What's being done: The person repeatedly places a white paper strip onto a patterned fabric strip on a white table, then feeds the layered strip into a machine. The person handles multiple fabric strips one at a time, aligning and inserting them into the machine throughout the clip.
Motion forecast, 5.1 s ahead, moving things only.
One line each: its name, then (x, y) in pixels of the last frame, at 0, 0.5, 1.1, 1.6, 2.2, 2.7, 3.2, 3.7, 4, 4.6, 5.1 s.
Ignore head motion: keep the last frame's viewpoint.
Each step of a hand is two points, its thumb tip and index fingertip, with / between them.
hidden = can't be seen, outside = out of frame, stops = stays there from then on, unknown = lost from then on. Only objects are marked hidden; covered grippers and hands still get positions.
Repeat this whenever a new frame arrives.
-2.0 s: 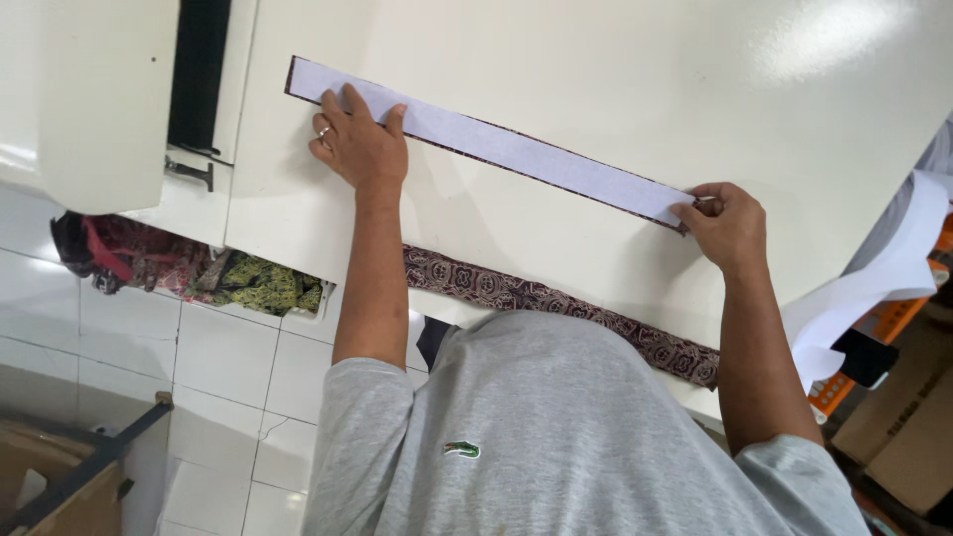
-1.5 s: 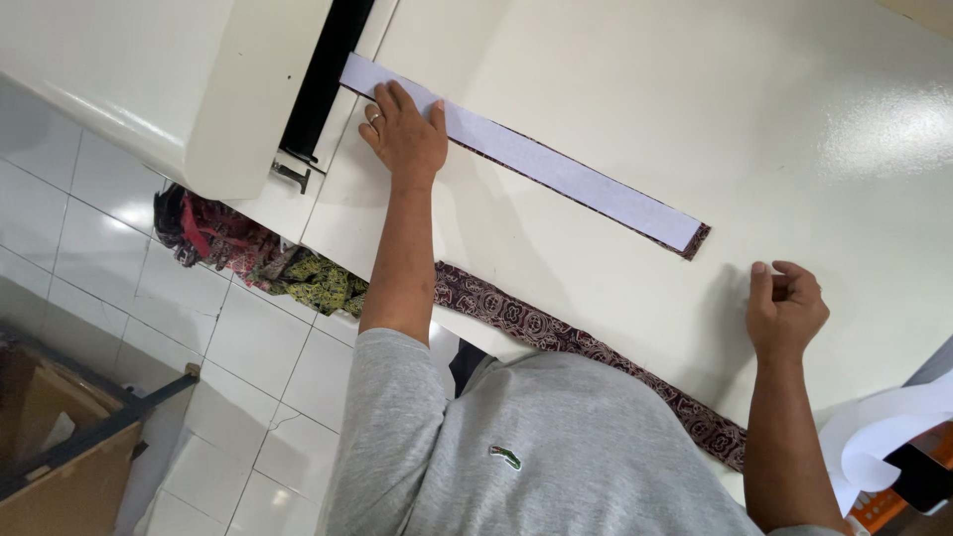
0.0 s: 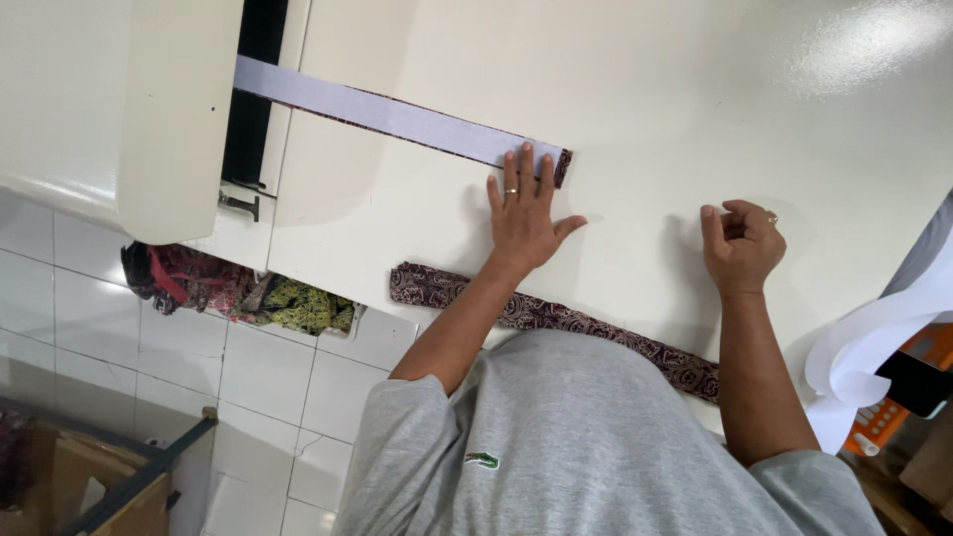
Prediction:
layered white and patterned strip: (387, 115) (401, 132) stops
maroon patterned fabric strip: (558, 319) (558, 319) (560, 316) (555, 318) (519, 338) (541, 268) (569, 239) (543, 225) stops
white paper strip: hidden hidden hidden hidden hidden hidden hidden hidden (920, 294) (908, 293) (546, 306)
left hand: (585, 217)/(543, 157) (474, 241)/(427, 219) (413, 285)/(386, 284) (402, 278)/(394, 283) (427, 275)/(432, 275) (368, 198)/(372, 191) (478, 200)/(434, 172) (462, 215)/(421, 191) (473, 231)/(431, 205) (519, 255)/(490, 221) (460, 265)/(490, 244)
right hand: (710, 208)/(725, 212) (716, 206)/(732, 210) (711, 201)/(726, 204) (711, 205)/(724, 204) (563, 309)/(560, 271) (732, 314)/(733, 318) (763, 263)/(781, 256) (862, 265)/(930, 258) (867, 290)/outside (926, 302)/(916, 298) (630, 346)/(628, 339)

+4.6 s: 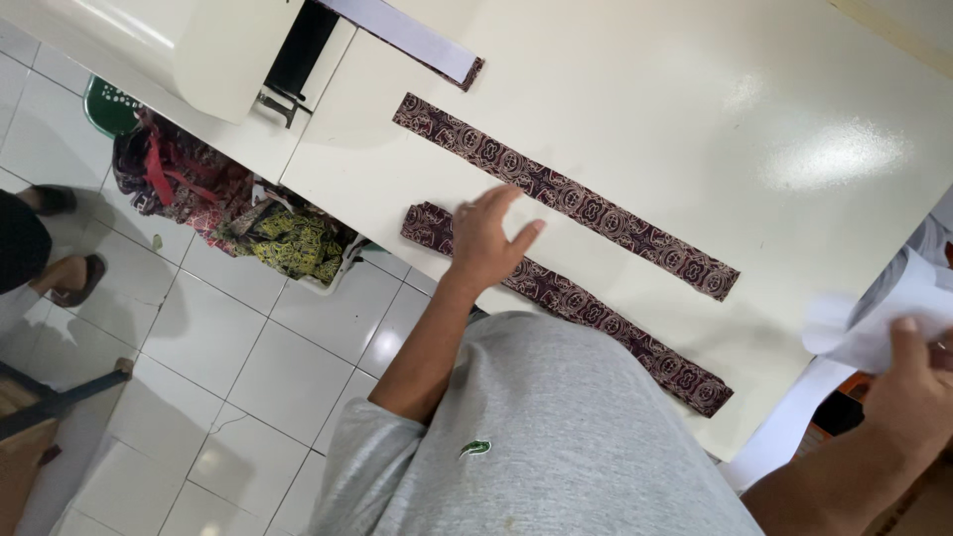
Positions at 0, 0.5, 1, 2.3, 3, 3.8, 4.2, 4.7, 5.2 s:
maroon patterned fabric strip: (566, 195) (566, 195) (566, 195) (566, 195) (580, 217) (591, 209) (547, 195) (524, 113) (487, 38)
white paper strip: (879, 325) (564, 272) (546, 207) (580, 202) (583, 203) (594, 197) (550, 183) (530, 101) (492, 27)
left hand: (542, 223)/(518, 188) (497, 205)/(527, 195) (428, 129)/(425, 126) (423, 119)/(411, 122) (422, 120)/(411, 126) (490, 148)/(437, 117) (485, 139)/(428, 101) (468, 40)/outside outside
right hand: (893, 334)/(884, 330) (628, 329)/(624, 326) (691, 293)/(693, 293) (731, 287)/(746, 288) (733, 287)/(746, 289) (740, 281)/(753, 285) (760, 286)/(767, 293) (746, 283)/(750, 293) (742, 282)/(746, 295)

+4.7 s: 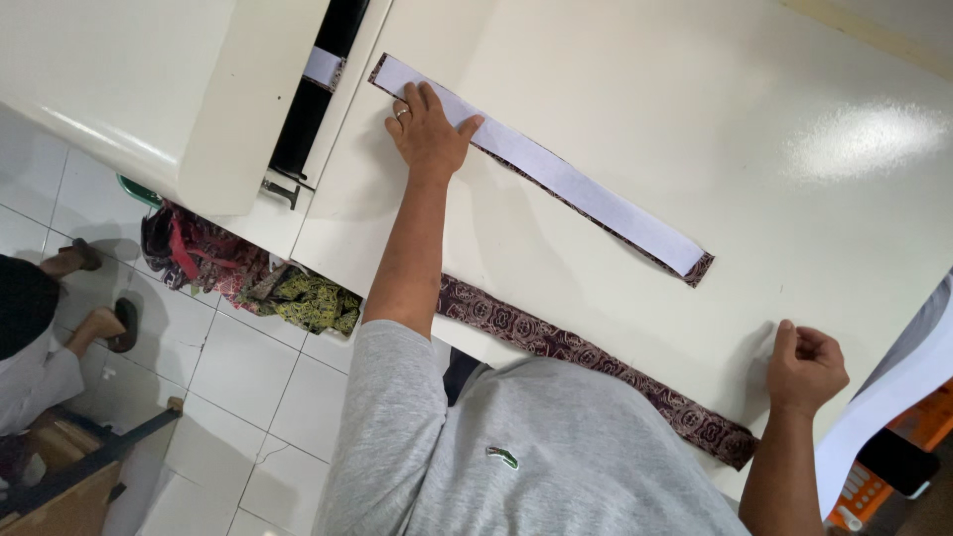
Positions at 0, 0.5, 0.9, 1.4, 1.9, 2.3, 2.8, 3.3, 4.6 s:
maroon patterned fabric strip: (539, 183) (493, 99) (486, 89) (485, 54) (505, 55) (503, 61) (549, 117) stops
white paper strip: (543, 167) (496, 83) (490, 73) (485, 38) (510, 41) (507, 48) (549, 103) stops
maroon patterned fabric strip: (581, 353) (581, 353) (581, 353) (581, 353) (581, 353) (581, 353) (581, 353) (594, 330) (590, 335)
left hand: (478, 120)/(419, 86) (428, 52)/(366, 24) (413, 29)/(350, 6) (547, 124)/(503, 60) (631, 190)/(609, 120) (633, 189)/(602, 122) (496, 234)/(446, 203) (442, 264)/(429, 269) (447, 266)/(446, 262)
right hand: (788, 327)/(794, 337) (784, 326)/(790, 337) (789, 326)/(794, 338) (788, 320)/(791, 331) (781, 312)/(787, 324) (781, 307)/(787, 319) (782, 305)/(788, 315) (782, 299)/(789, 311) (793, 298)/(791, 305)

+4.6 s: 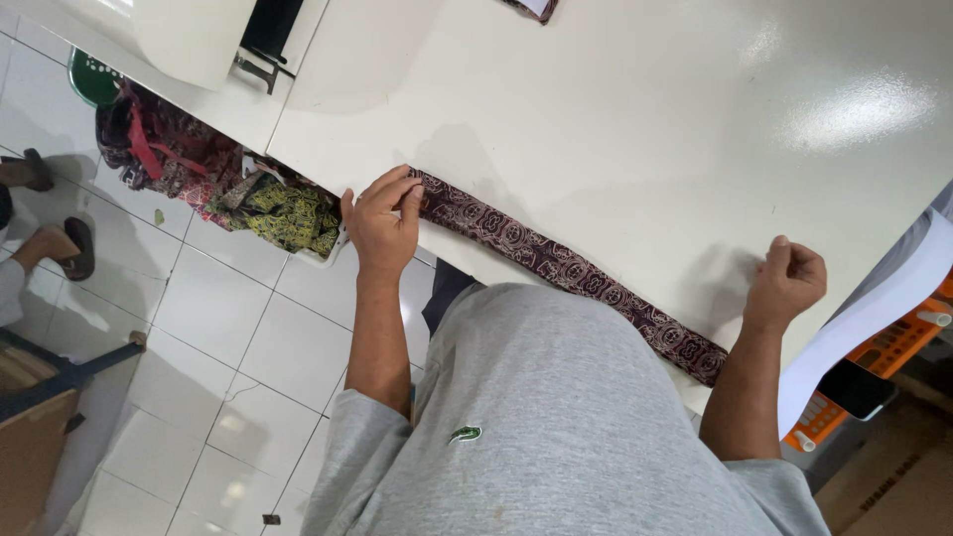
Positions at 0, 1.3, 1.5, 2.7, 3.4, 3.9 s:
maroon patterned fabric strip: (570, 271) (604, 191) (612, 187) (595, 168) stops
white paper strip: hidden hidden hidden (885, 294) (911, 302) (912, 298)
left hand: (419, 186)/(418, 183) (528, 175)/(482, 125) (529, 168)/(480, 126) (505, 190)/(466, 148) stops
right hand: (783, 240)/(781, 248) (721, 268)/(756, 251) (729, 272)/(764, 259) (825, 327)/(866, 346) (865, 334)/(898, 338) (869, 334)/(915, 341)

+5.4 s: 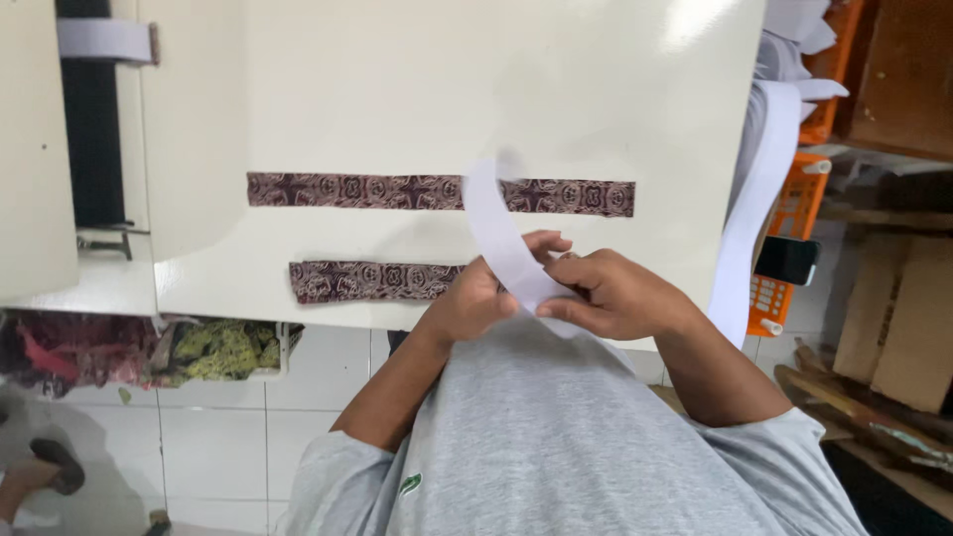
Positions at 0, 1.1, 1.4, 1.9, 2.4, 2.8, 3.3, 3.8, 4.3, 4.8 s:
maroon patterned fabric strip: (439, 192) (439, 192) (439, 192) (439, 192) (440, 204) (431, 198) (386, 186) (292, 147) (251, 133) (210, 120)
white paper strip: (503, 246) (443, 181) (435, 179) (423, 187) (426, 187) (421, 180) (377, 169) (279, 127) (241, 113) (198, 98)
left hand: (504, 290)/(532, 245) (287, 176)/(284, 177) (279, 179)/(272, 187) (266, 180)/(251, 187) (302, 184)/(269, 182) (328, 179)/(273, 169) (300, 159)/(230, 149) (179, 103)/(113, 100) (139, 75)/(63, 87) (268, 116)/(190, 95)
right hand: (554, 310)/(551, 292) (625, 187)/(630, 203) (624, 184)/(629, 199) (619, 191)/(631, 198) (620, 191)/(632, 196) (615, 195)/(627, 196) (623, 188)/(637, 187) (627, 194)/(637, 199) (634, 199)/(644, 204) (553, 162)/(561, 165)

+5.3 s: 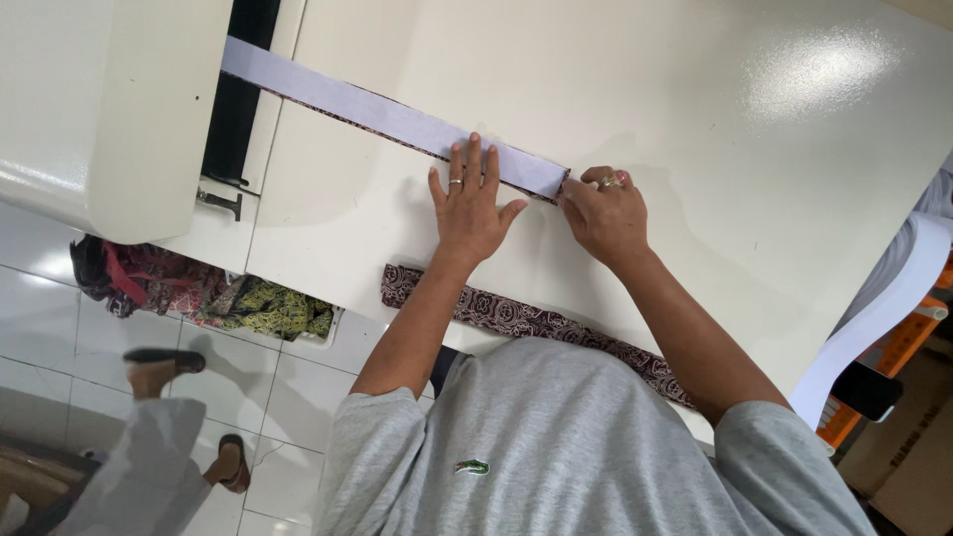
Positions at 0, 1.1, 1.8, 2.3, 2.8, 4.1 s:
maroon patterned fabric strip: (384, 134) (364, 135) (374, 162) stops
white paper strip: (387, 118) (367, 118) (377, 145) stops
maroon patterned fabric strip: (551, 326) (551, 326) (558, 323) (555, 321) (550, 326) (575, 244)
left hand: (525, 201)/(489, 150) (528, 204)/(483, 147) (405, 286)/(381, 289) (390, 284)/(374, 278) (395, 287)/(386, 288) (440, 209)/(410, 185)
right hand: (560, 204)/(565, 187) (613, 245)/(628, 215) (714, 282)/(736, 276) (716, 282)/(741, 273) (705, 278)/(727, 266) (783, 303)/(805, 297)

